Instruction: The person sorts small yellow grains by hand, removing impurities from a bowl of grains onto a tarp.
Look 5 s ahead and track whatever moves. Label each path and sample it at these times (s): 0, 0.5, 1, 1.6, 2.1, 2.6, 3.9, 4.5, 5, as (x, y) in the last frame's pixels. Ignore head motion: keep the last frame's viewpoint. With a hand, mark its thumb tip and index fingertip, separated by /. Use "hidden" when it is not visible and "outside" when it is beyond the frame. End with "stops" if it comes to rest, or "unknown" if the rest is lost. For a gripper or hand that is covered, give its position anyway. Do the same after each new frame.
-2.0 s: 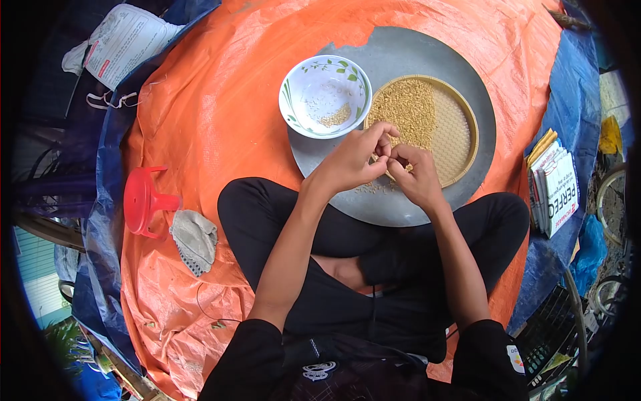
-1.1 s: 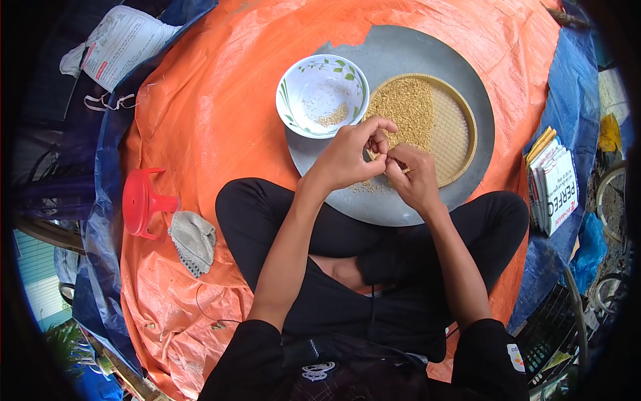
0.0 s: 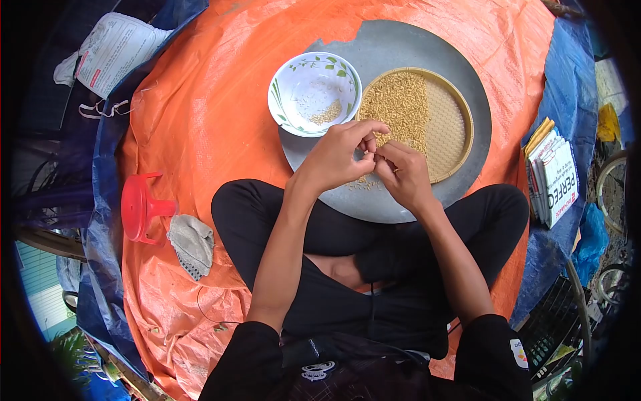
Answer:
left hand: (371, 155)/(385, 132) (375, 157)/(392, 137) (373, 155)/(391, 132) (367, 154)/(376, 135) (380, 160)/(389, 145) (379, 162)/(392, 149) (380, 145)/(381, 137) (385, 142)/(384, 136) (391, 140)/(386, 131)
right hand: (377, 159)/(377, 158) (384, 158)/(382, 161) (380, 155)/(375, 160) (382, 157)/(369, 161) (390, 154)/(377, 163) (389, 156)/(379, 169) (363, 196)/(370, 192) (366, 191)/(373, 187) (391, 148)/(393, 144)

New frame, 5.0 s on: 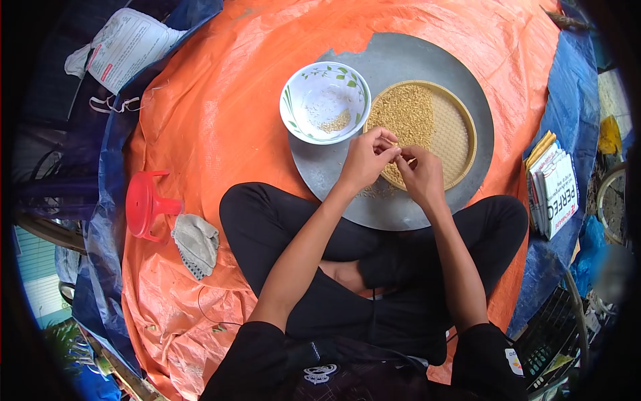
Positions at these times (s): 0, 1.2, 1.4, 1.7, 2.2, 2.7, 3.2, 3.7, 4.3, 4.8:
small yellow grain: (400, 150) (394, 158) (395, 159) (394, 158) (394, 158) (382, 160) (375, 167) (373, 167) (371, 171) (369, 172)
left hand: (397, 150)/(393, 141) (333, 127)/(339, 126) (334, 128)/(341, 126) (335, 129)/(343, 127) (339, 128)/(342, 130) (340, 164)/(345, 156) (371, 167)/(372, 160) (369, 169)/(371, 160) (368, 172)/(369, 161) (366, 174)/(369, 163)
right hand: (398, 158)/(399, 154) (398, 159)/(396, 160) (398, 159)/(397, 162) (397, 160)/(396, 163) (397, 160)/(395, 161) (387, 160)/(383, 161) (379, 171)/(377, 170) (377, 172)/(375, 169) (373, 176)/(370, 169) (373, 177)/(370, 171)

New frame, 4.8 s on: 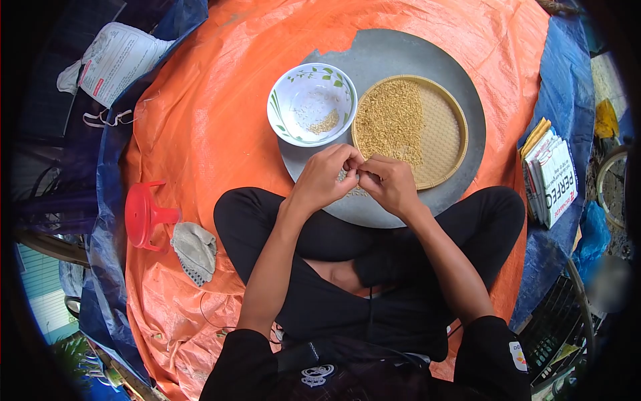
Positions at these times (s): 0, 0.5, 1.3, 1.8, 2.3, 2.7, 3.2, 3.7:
left hand: (354, 173)/(356, 162) (353, 174)/(359, 163) (355, 167)/(361, 146) (356, 168)/(360, 148) (355, 170)/(360, 150) (357, 172)/(363, 154) (359, 177)/(366, 157) (360, 175)/(367, 160)
right hand: (361, 175)/(359, 170) (360, 177)/(360, 173) (366, 166)/(361, 164) (361, 171)/(360, 173) (361, 173)/(360, 176) (358, 172)/(356, 184) (363, 174)/(359, 187) (367, 172)/(363, 185)

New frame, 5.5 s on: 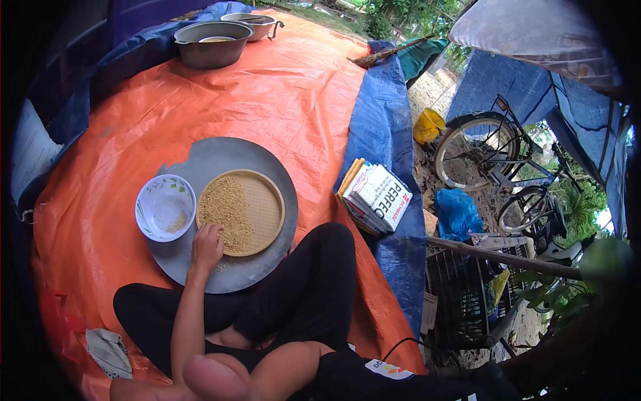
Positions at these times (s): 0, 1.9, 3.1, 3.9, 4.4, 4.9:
left hand: (219, 238)/(220, 228) (215, 230)/(218, 224) (211, 241)/(206, 232) (208, 251)/(205, 244) stops
right hand: outside (119, 337)/outside (215, 243)/(214, 246) (214, 250)/(214, 253) (215, 252)/(217, 254) (215, 247)/(214, 250)

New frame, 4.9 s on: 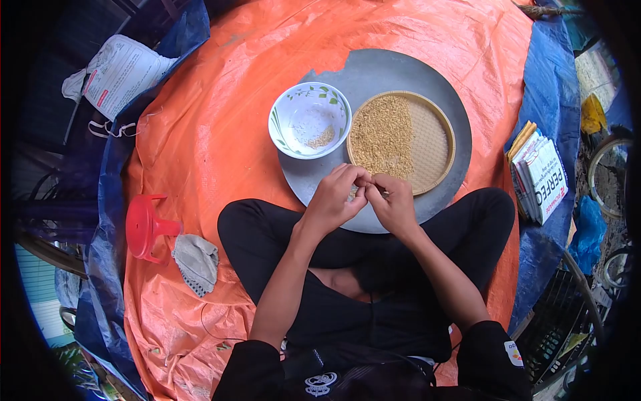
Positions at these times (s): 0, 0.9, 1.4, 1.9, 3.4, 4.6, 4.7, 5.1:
left hand: (363, 189)/(364, 177) (361, 190)/(357, 175) (365, 193)/(362, 178) (367, 196)/(366, 183) (365, 189)/(361, 175) (372, 176)/(377, 165) (374, 173)/(379, 164) (384, 173)/(389, 161)
right hand: (368, 184)/(365, 185) (365, 189)/(359, 196) (370, 192)/(366, 201) (373, 189)/(371, 203) (370, 191)/(368, 193) (355, 220)/(353, 215) stops

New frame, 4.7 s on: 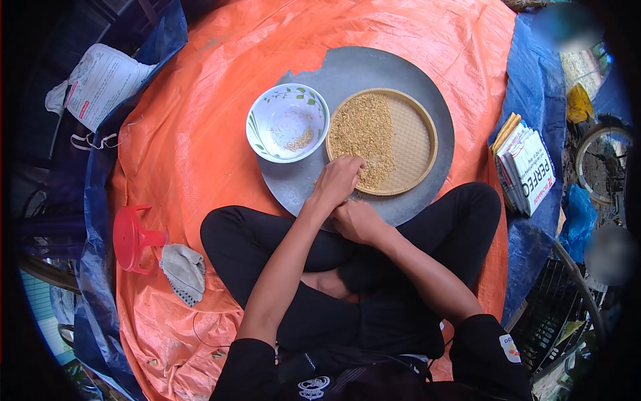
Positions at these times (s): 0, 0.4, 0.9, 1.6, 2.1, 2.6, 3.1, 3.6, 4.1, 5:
small yellow grain: hidden hidden (361, 162) (359, 159) (361, 157) (361, 159) (358, 165) (353, 172) stops
left hand: (355, 173)/(359, 164) (365, 172)/(369, 160) (358, 166)/(362, 151) (358, 161)/(359, 150) (357, 159)/(359, 147) (357, 161)/(358, 146) (355, 167)/(357, 151) (352, 171)/(351, 160) (351, 175)/(350, 168) (351, 179)/(354, 169)
right hand: (338, 222)/(335, 217) (337, 221)/(338, 219) (338, 206)/(340, 200) (352, 180)/(357, 182) (362, 159)/(356, 162) (360, 162)/(353, 168) (360, 168)/(358, 169) (356, 175)/(356, 175) (354, 180)/(356, 179) (355, 182)/(356, 181)

